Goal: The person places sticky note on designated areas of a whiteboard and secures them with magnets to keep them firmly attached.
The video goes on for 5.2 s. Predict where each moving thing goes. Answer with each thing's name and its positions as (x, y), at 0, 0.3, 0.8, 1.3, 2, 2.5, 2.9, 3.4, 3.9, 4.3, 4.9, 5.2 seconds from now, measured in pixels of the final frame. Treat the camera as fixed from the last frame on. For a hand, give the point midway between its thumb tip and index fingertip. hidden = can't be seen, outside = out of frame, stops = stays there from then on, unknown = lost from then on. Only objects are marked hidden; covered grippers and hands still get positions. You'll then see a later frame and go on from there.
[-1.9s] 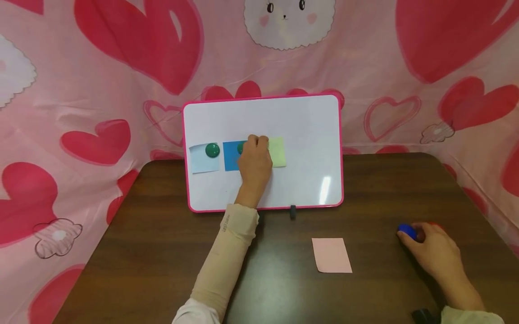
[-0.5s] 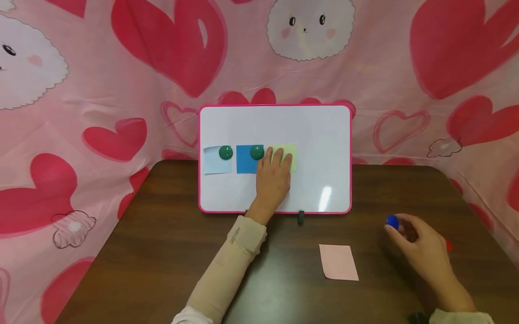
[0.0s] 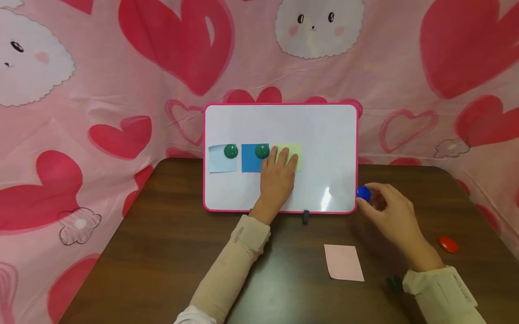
blue round magnet: (363, 193) (341, 177) (308, 158) (296, 153) stops
left hand: (296, 163) (296, 163) (294, 163) (290, 163) (289, 164) (290, 165) (290, 165) (291, 165) (302, 168) (334, 223) (343, 275) (344, 274)
right hand: (363, 196) (340, 179) (308, 158) (298, 152) (295, 153) (304, 152) (336, 165) (391, 196) (450, 232) (457, 241) stops

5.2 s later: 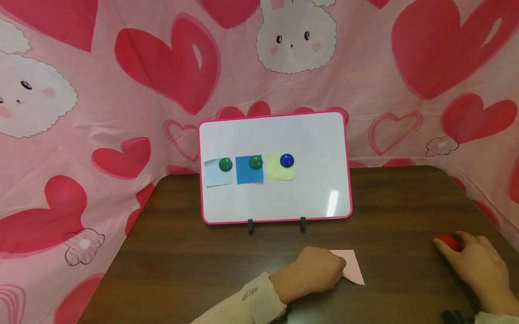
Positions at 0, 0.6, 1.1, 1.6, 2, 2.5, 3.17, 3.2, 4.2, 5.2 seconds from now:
pink sticky note: (345, 266) (348, 264) (349, 254) (348, 237) (344, 218) (330, 191) (322, 175) (322, 175) (315, 167) (314, 168)
left hand: (339, 277) (345, 274) (340, 249) (335, 234) (328, 223) (319, 196) (313, 173) (313, 173) (306, 167) (307, 165)

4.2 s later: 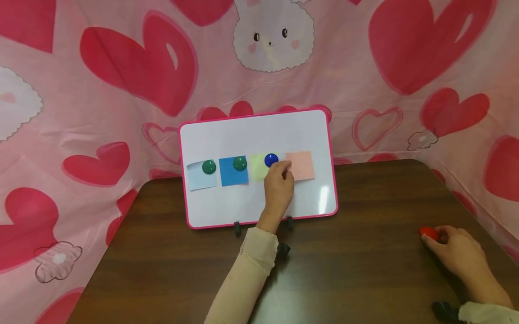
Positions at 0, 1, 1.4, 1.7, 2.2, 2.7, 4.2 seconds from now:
red round magnet: (429, 233) (428, 233) (428, 232) (421, 225) (387, 206) (356, 187) (306, 160)
right hand: (437, 234) (437, 234) (435, 233) (426, 227) (390, 210) (359, 189) (308, 161)

